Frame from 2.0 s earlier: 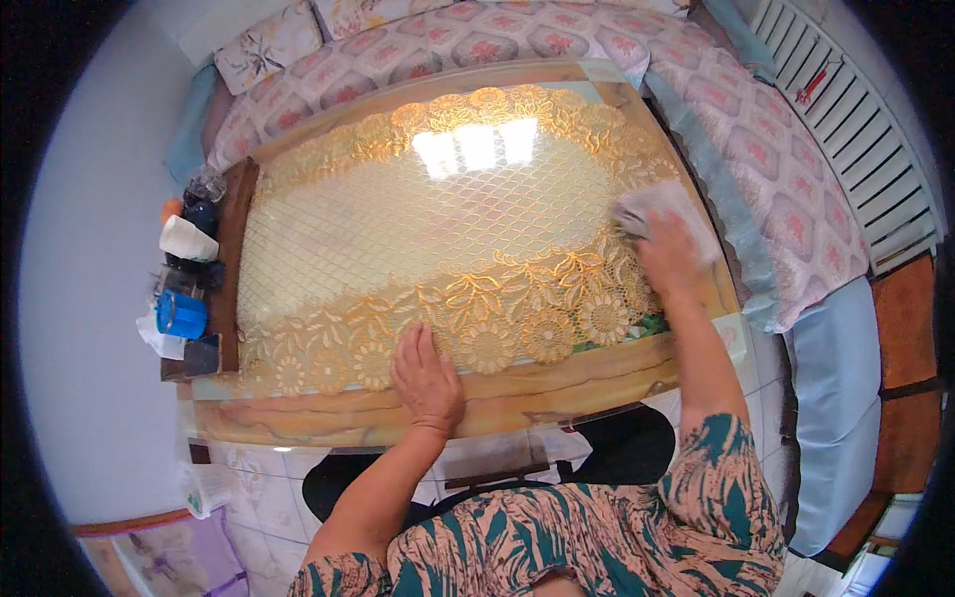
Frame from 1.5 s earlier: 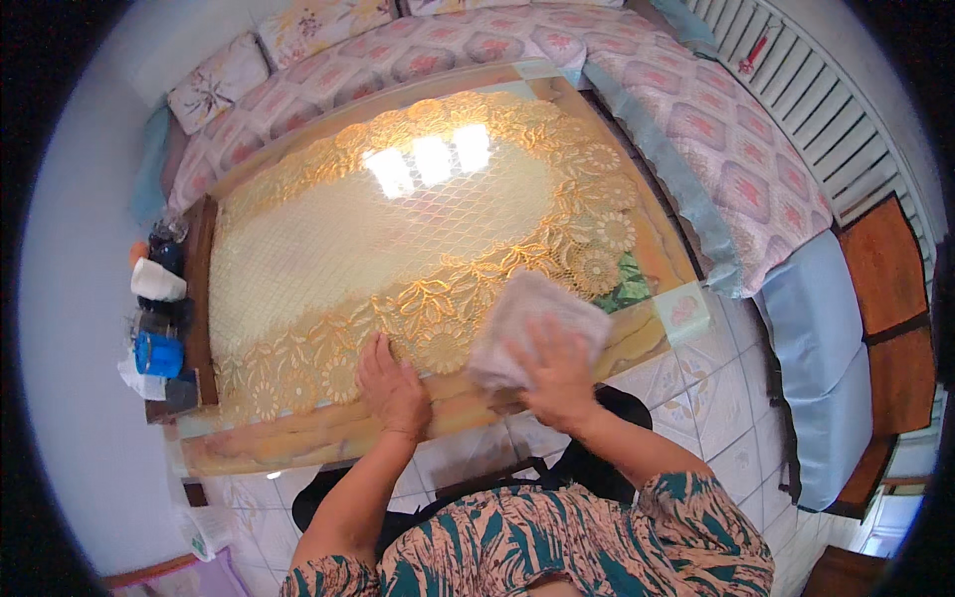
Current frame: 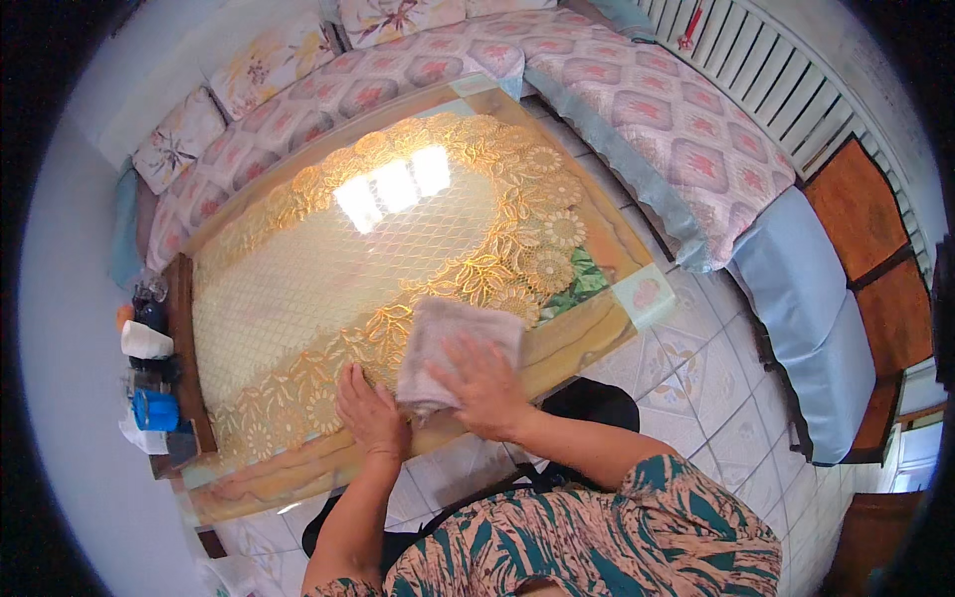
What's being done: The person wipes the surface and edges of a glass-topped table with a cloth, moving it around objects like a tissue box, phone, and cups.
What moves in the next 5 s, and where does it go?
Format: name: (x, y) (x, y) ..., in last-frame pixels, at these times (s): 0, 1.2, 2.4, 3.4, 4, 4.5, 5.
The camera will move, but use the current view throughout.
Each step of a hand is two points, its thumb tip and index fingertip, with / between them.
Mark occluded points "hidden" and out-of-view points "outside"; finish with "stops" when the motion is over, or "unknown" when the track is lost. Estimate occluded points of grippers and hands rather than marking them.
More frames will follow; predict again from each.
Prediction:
pale pink folded cloth: (460, 355) (461, 374) (599, 267) (552, 179) (507, 338) (400, 413) (644, 286)
left hand: (380, 389)/(355, 367) (381, 375)/(359, 353) (326, 425)/(299, 413) (328, 439)/(301, 423) (323, 427)/(297, 415) (323, 419)/(300, 407) (320, 421)/(298, 407)
right hand: (457, 393)/(435, 354) (469, 412)/(445, 377) (569, 300)/(571, 260) (531, 207)/(532, 175) (527, 381)/(496, 345) (417, 458)/(382, 429) (624, 317)/(633, 282)

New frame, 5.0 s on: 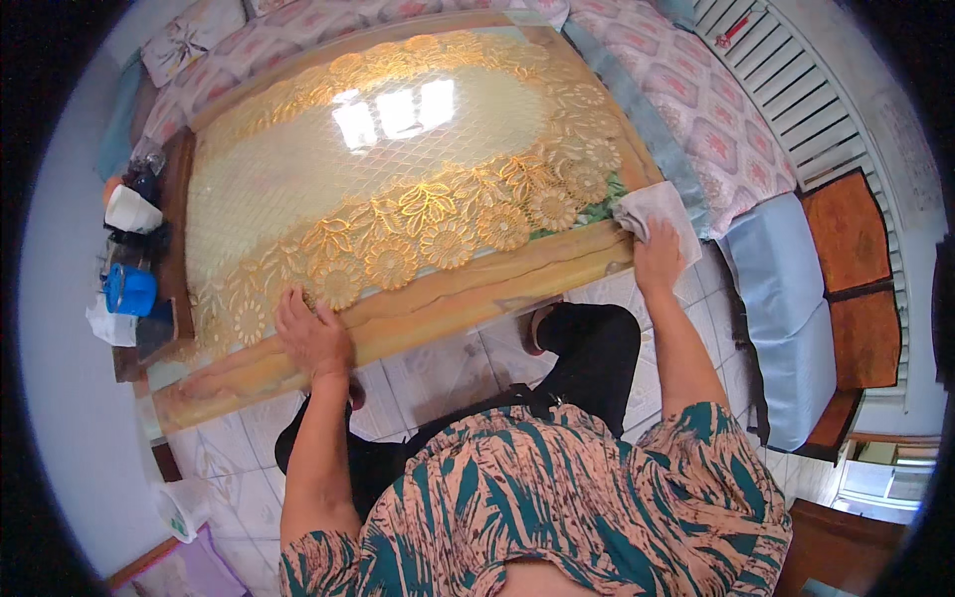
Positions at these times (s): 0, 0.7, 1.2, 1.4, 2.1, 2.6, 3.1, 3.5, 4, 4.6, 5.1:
pale pink folded cloth: (657, 222) (584, 203) (548, 251) (416, 302) (552, 153) (504, 185) (424, 314) (599, 230) (357, 306) (337, 328) (364, 258)
left hand: (317, 306)/(295, 288) (311, 309)/(289, 292) (319, 310)/(295, 291) (317, 310)/(293, 293) (324, 312)/(298, 293) (328, 304)/(299, 288) (327, 295)/(303, 280) (317, 384)/(292, 362) (314, 386)/(285, 363) (403, 343)/(357, 309) (416, 291)/(408, 246)
right hand: (635, 246)/(647, 217) (573, 239)/(571, 204) (548, 292)/(540, 253) (431, 342)/(401, 314) (524, 166)/(533, 143) (510, 213)/(494, 177) (450, 346)/(417, 321) (590, 263)/(593, 230) (349, 345)/(340, 308) (519, 239)/(531, 207) (515, 250)/(530, 209)

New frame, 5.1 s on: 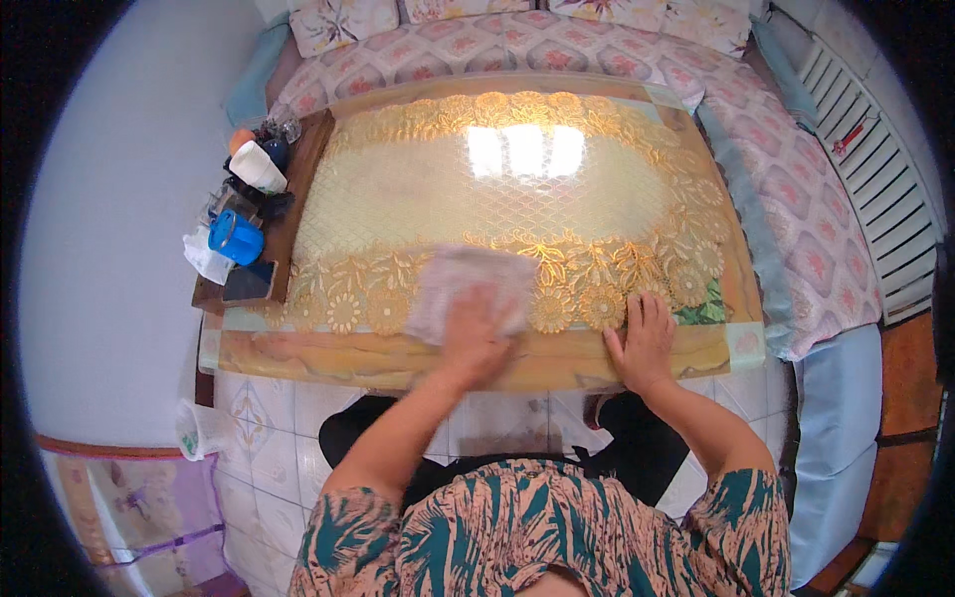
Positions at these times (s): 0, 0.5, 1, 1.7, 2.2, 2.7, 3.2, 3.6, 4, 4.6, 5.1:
pale pink folded cloth: (472, 294) (430, 224) (500, 268) (412, 163) (333, 222) (361, 327) (355, 302) (423, 217) (484, 201) (384, 292) (291, 337)
left hand: (509, 339)/(515, 297) (470, 245)/(460, 212) (529, 320)/(537, 280) (447, 175)/(436, 151) (361, 237)/(347, 214) (400, 364)/(381, 327) (406, 327)/(376, 295) (463, 240)/(452, 211) (507, 225)/(505, 198) (421, 329)/(409, 290) (328, 357)/(306, 330)
right hand: (610, 331)/(634, 297) (614, 340)/(636, 303) (615, 339)/(637, 303) (620, 350)/(641, 308) (623, 343)/(642, 305) (621, 328)/(640, 295) (555, 331)/(567, 291) (554, 338)/(567, 297) (561, 339)/(575, 298) (561, 329)/(572, 290) (538, 331)/(545, 294)

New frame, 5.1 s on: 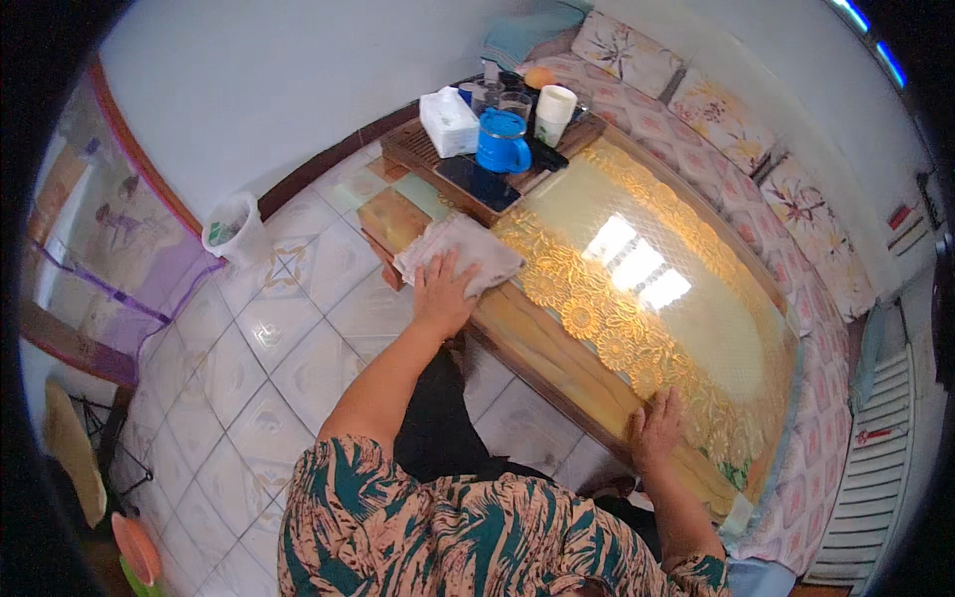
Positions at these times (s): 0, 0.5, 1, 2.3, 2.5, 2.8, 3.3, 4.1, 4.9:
pale pink folded cloth: (457, 255) (383, 193) (356, 175) (470, 264) (505, 292) (425, 237) (435, 242) (382, 187) (451, 257)
left hand: (472, 300)/(475, 263) (402, 220)/(393, 195) (377, 196)/(368, 173) (478, 311)/(487, 272) (510, 343)/(524, 302) (448, 276)/(442, 242) (449, 281)/(446, 246) (395, 222)/(391, 191) (466, 294)/(463, 258)
right hand: (639, 412)/(662, 391) (592, 398)/(616, 366) (589, 404)/(617, 369) (586, 392)/(613, 362) (591, 390)/(614, 361) (596, 425)/(614, 397) (562, 403)/(578, 354) (557, 415)/(576, 364) (639, 430)/(669, 407)

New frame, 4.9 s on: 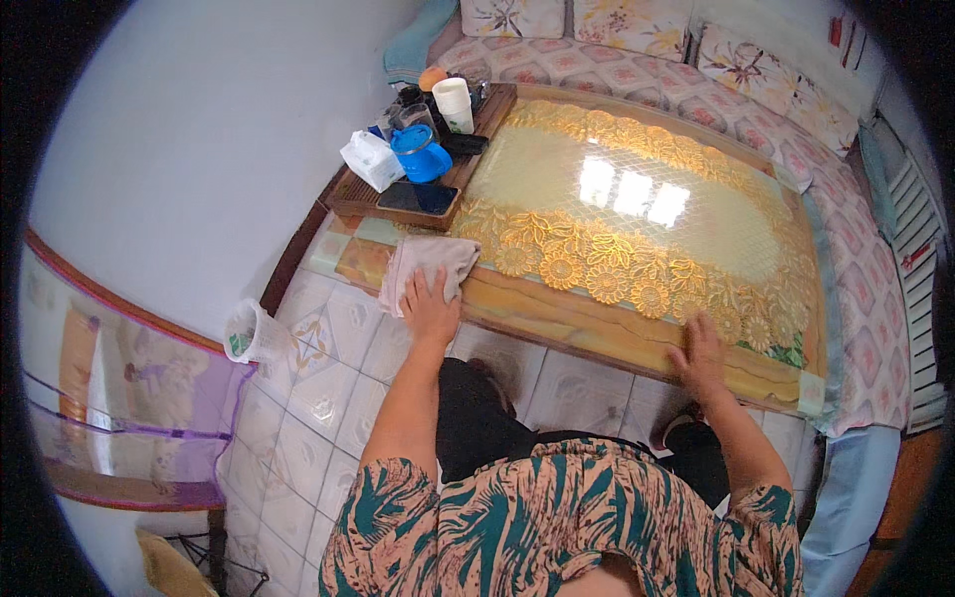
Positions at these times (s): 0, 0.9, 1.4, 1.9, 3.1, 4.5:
pale pink folded cloth: (428, 272) (496, 219) (473, 273) (617, 313) (695, 333) (795, 346)
left hand: (457, 297)/(439, 268) (526, 247)/(514, 215) (497, 308)/(490, 272) (640, 358)/(636, 320) (554, 289)/(543, 263) (541, 298)/(538, 274)
right hand: (671, 350)/(691, 317) (690, 354)/(713, 327) (693, 346)/(715, 323) (652, 336)/(671, 317) (639, 334)/(678, 305) (774, 348)/(791, 329)

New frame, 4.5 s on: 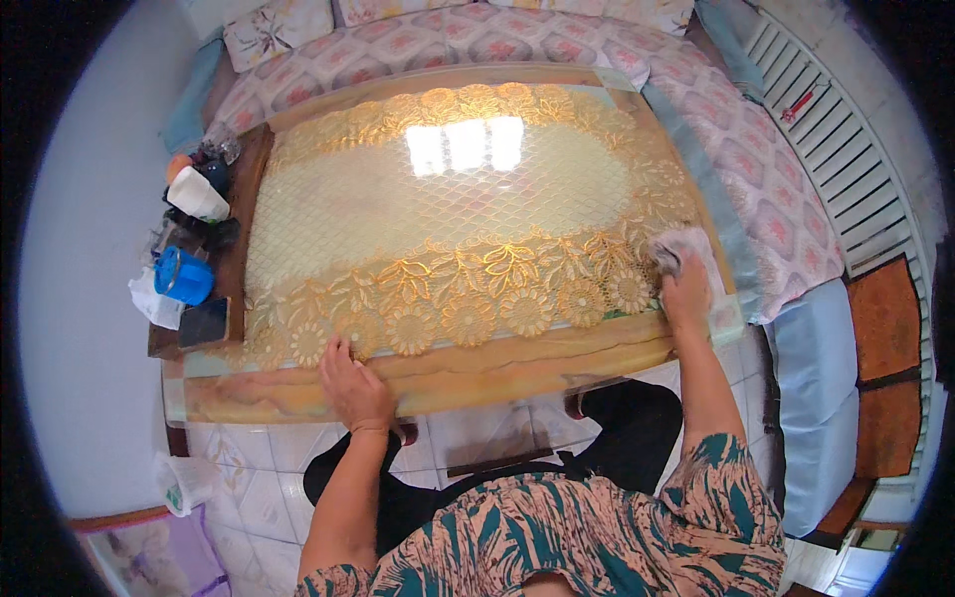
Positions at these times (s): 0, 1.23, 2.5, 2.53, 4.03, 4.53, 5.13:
pale pink folded cloth: (688, 266) (709, 290) (622, 185) (641, 191) (696, 220) (561, 305) (670, 228)
left hand: (358, 364)/(343, 341) (342, 363)/(327, 342) (445, 316)/(425, 285) (446, 316)/(425, 286) (450, 316)/(429, 285) (447, 301)/(425, 277) (462, 306)/(434, 283)
right hand: (661, 278)/(675, 248) (674, 313)/(691, 278) (591, 204)/(598, 179) (610, 208)/(618, 183) (671, 228)/(685, 204) (536, 351)/(538, 303) (636, 233)/(650, 207)

